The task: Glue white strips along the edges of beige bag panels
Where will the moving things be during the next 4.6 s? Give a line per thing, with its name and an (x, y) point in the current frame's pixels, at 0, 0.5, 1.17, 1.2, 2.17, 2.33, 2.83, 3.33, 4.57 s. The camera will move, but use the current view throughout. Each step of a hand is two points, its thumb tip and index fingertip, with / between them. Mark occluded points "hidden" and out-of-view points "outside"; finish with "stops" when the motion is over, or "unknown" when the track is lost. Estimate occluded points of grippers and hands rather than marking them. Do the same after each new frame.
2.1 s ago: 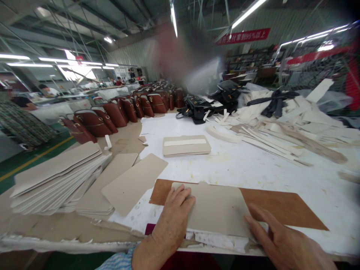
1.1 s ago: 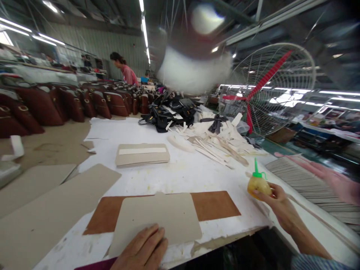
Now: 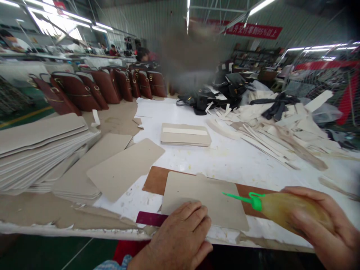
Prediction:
yellow glue bottle with green nozzle: (290, 211) (283, 210) (276, 206) (276, 206) (275, 203) (276, 204) (270, 204) (277, 205) (262, 198)
left hand: (215, 247)/(211, 222) (216, 247)/(212, 220) (216, 247)/(212, 222) (216, 247)/(212, 222) (215, 246)/(212, 222) (216, 246)/(213, 221) (216, 245)/(213, 221) (214, 244)/(213, 220) (191, 228)/(193, 223)
right hand: (284, 208)/(287, 193) (276, 212)/(278, 202) (270, 207)/(266, 201) (269, 206)/(266, 201) (267, 202)/(261, 200) (268, 203)/(263, 202) (262, 203)/(256, 201) (268, 203)/(264, 202) (255, 186)/(259, 184)

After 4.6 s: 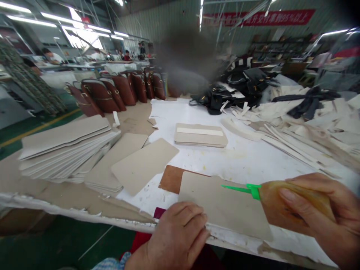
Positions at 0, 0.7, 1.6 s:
yellow glue bottle with green nozzle: (290, 205) (223, 188) (222, 191)
left hand: (207, 228)/(209, 223) (187, 209)/(191, 216) (187, 208)/(191, 215)
right hand: (280, 191)/(285, 189) (218, 181)/(219, 183) (216, 187)/(214, 188)

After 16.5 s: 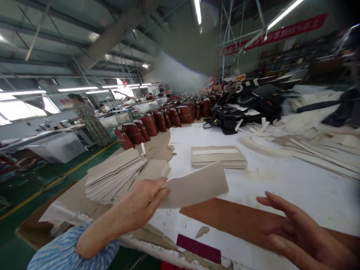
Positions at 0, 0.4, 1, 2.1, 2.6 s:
beige bag panel: (194, 186) (252, 259) (239, 241) (241, 232) (234, 228)
left hand: (163, 189)/(163, 198) (200, 229)/(206, 218) (199, 205)/(203, 198) (220, 230)/(217, 209) (234, 259)/(238, 244)

